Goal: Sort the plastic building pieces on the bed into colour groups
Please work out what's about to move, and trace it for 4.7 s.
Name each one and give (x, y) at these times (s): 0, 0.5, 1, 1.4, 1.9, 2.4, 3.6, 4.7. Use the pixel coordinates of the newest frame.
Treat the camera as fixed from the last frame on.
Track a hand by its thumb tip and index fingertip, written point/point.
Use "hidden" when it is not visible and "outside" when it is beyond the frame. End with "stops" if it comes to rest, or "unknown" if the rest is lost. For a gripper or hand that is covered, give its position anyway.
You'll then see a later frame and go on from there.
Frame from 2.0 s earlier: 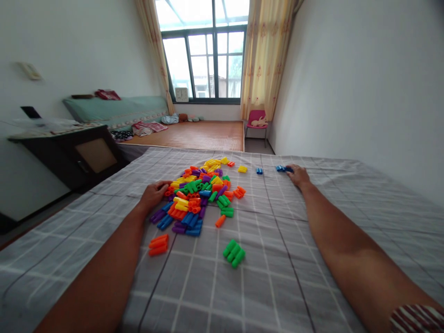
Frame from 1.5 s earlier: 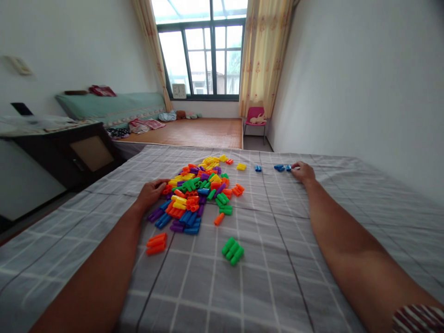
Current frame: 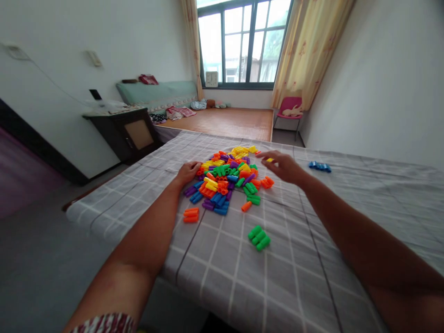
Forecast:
blue building piece: hidden (221, 203) (261, 163) (340, 169) (341, 169) (338, 170) stops
small blue building piece: (289, 163) (289, 163) (289, 163) (289, 163) (289, 163) (289, 164) (315, 170) (315, 170)
right hand: (264, 163)/(256, 158) (225, 208)/(219, 206) (265, 169)/(261, 162) (337, 170)/(339, 164) (339, 175)/(334, 166) (289, 166)/(284, 161) (335, 173)/(335, 168) (277, 159)/(275, 154)

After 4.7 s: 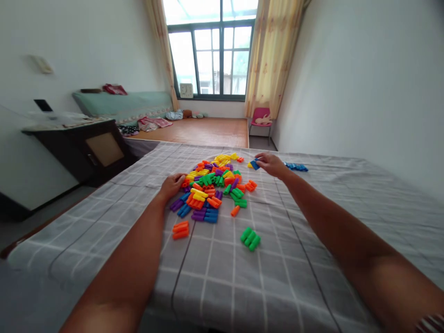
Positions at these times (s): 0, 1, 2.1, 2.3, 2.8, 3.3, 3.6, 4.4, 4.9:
blue building piece: (255, 165) (307, 168) (303, 165) stops
green building piece: hidden hidden hidden hidden hidden (234, 182) (270, 181) (281, 182) (290, 178)
right hand: (257, 164)/(255, 160) (308, 168)/(310, 169) (299, 165)/(304, 164) (303, 157)/(306, 157) (212, 180)/(207, 174) (239, 186)/(234, 176) (269, 178)/(273, 180) (280, 187)/(279, 177) (285, 182)/(286, 177)

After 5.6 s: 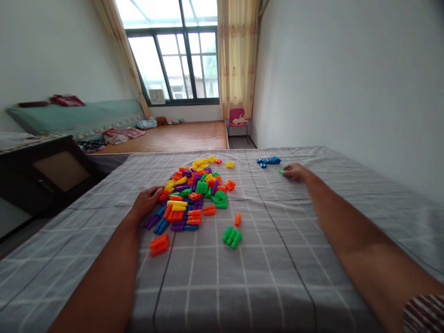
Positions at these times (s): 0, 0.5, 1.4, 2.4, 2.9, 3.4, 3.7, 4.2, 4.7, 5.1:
green building piece: (282, 172) (278, 164) (301, 167) stops
orange building piece: hidden hidden hidden (216, 184) (215, 185) (260, 174) stops
right hand: (282, 175)/(283, 172) (277, 167)/(279, 164) (300, 170)/(303, 167) (223, 182)/(219, 177) (216, 191)/(214, 185) (261, 179)/(259, 170) (261, 179)/(260, 173) (261, 179)/(260, 172) (265, 175)/(264, 169) (261, 177)/(261, 172)

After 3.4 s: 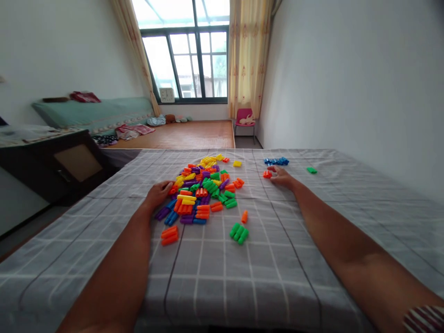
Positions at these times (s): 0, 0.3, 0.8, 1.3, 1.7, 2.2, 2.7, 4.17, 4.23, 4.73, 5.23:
orange building piece: hidden hidden hidden hidden hidden hidden (176, 207) (269, 170) (276, 171) (278, 174) (274, 174)
right hand: (269, 179)/(266, 171) (269, 179)/(268, 173) (269, 179)/(268, 172) (273, 175)/(272, 170) (268, 177)/(269, 172) (237, 182)/(234, 177) (183, 211)/(183, 205) (263, 174)/(265, 169) (272, 174)/(274, 168) (276, 178)/(276, 170) (267, 177)/(267, 173)

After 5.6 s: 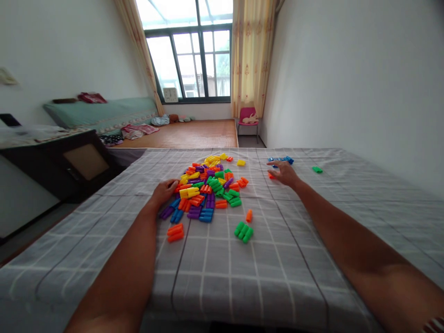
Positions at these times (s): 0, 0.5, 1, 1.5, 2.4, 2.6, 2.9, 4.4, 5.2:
orange building piece: (243, 182) (254, 180) (258, 182) (277, 167) (274, 171) (275, 172) hidden hidden hidden
orange building piece: hidden hidden hidden hidden hidden hidden hidden (257, 187) (277, 182)
right hand: (267, 173)/(264, 167) (253, 181)/(250, 178) (259, 185)/(253, 178) (275, 170)/(275, 164) (275, 175)/(270, 169) (274, 177)/(270, 171) (265, 171)/(261, 167) (258, 186)/(256, 181) (277, 187)/(276, 182)

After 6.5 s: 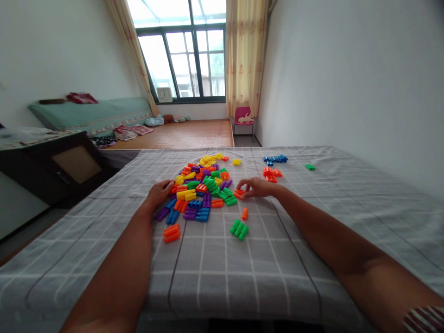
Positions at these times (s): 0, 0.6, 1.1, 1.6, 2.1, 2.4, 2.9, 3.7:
orange building piece: (239, 193) (279, 167) (278, 170) (277, 171) (277, 171) (277, 171) (277, 171) hidden
orange building piece: (225, 176) (225, 176) (225, 176) (225, 176) (231, 177) (261, 160) (286, 172) hidden
right hand: (242, 199)/(239, 192) (278, 170)/(278, 165) (276, 172)/(275, 166) (250, 170)/(246, 167) (232, 182)/(229, 177) (260, 164)/(265, 162) (285, 169)/(291, 172) (255, 163)/(254, 162)

